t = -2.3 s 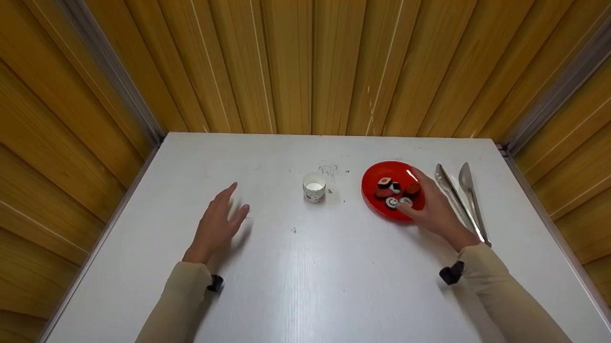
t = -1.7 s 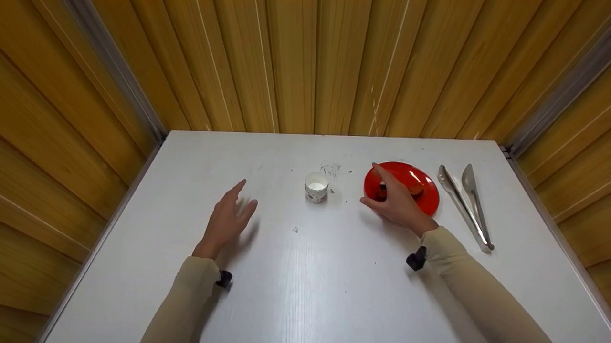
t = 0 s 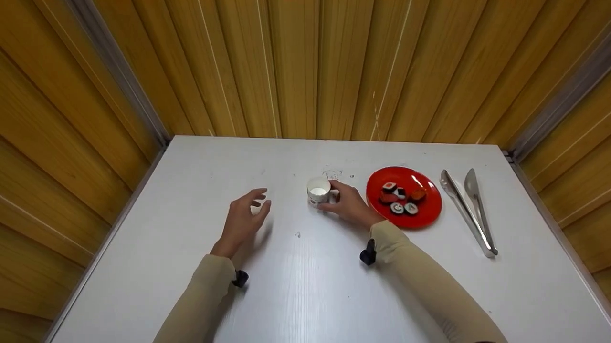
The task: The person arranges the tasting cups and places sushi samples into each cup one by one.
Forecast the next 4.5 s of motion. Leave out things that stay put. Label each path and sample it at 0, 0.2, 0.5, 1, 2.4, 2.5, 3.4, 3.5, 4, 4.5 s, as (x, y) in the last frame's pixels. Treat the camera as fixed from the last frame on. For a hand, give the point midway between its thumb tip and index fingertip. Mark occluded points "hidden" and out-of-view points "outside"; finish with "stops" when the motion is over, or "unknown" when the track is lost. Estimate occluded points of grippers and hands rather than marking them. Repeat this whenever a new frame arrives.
white patterned paper cup: hidden hidden hidden hidden (319, 186) (319, 185) (300, 170) (295, 172) (281, 178) (274, 181)
left hand: (274, 199) (284, 198) (301, 195) (321, 195) (325, 199) (325, 198) (303, 181) (298, 183) (286, 188) (278, 192)

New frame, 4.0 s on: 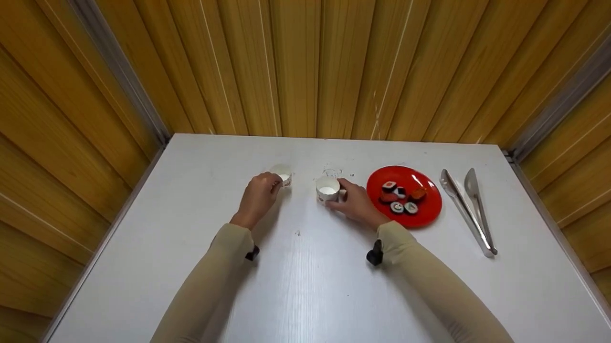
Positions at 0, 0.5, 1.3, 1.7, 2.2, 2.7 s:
white patterned paper cup: (281, 176) (274, 179) (246, 177) (240, 179) stops
left hand: (286, 187) (278, 190) (254, 187) (249, 190) (247, 190) (244, 191)

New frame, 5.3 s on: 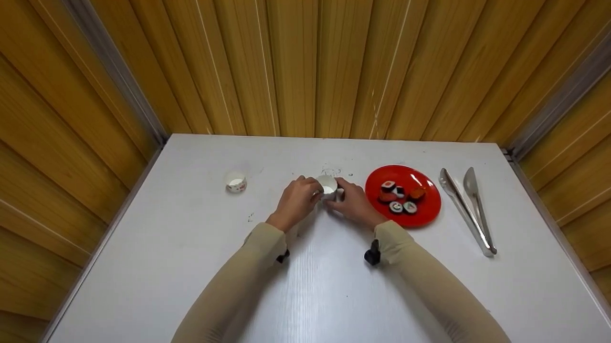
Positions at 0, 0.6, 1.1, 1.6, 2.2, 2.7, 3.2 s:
white patterned paper cup: hidden (326, 185) (326, 183) (321, 175) (301, 171) (288, 175) (284, 178)
left hand: (327, 197) (327, 197) (328, 194) (324, 186) (304, 181) (291, 185) (288, 188)

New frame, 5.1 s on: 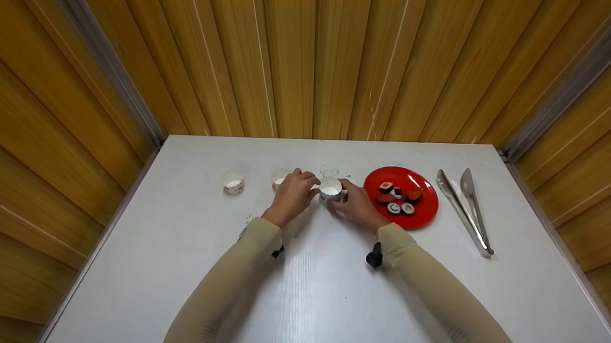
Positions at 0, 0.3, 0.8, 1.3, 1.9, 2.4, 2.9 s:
white patterned paper cup: (330, 191) (331, 190) (331, 190) (332, 193) (334, 197) (339, 203) (341, 206)
white patterned paper cup: hidden hidden (330, 186) (330, 182) (330, 172) stops
left hand: (324, 190) (331, 196) (332, 197) (332, 192) (334, 183) stops
right hand: (335, 195) (335, 196) (335, 196) (335, 197) (339, 203) (344, 209) (347, 213)

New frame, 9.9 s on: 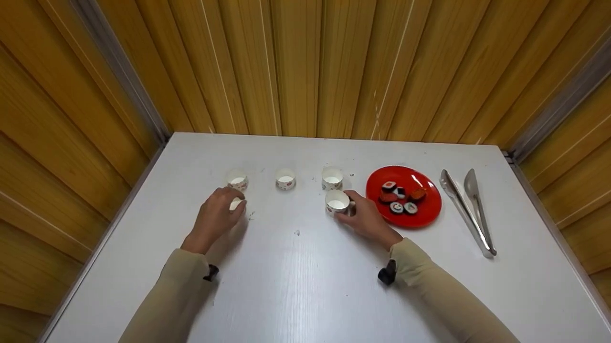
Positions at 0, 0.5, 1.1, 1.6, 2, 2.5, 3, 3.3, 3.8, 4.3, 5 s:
white patterned paper cup: hidden hidden hidden hidden (336, 202) (336, 202) (334, 194) (326, 186) (302, 186) (282, 194) (276, 200)
left hand: (249, 205) (291, 199) (336, 209) (337, 214) (336, 214) (336, 213) (335, 205) (329, 198) (303, 198) (282, 205) (277, 211)

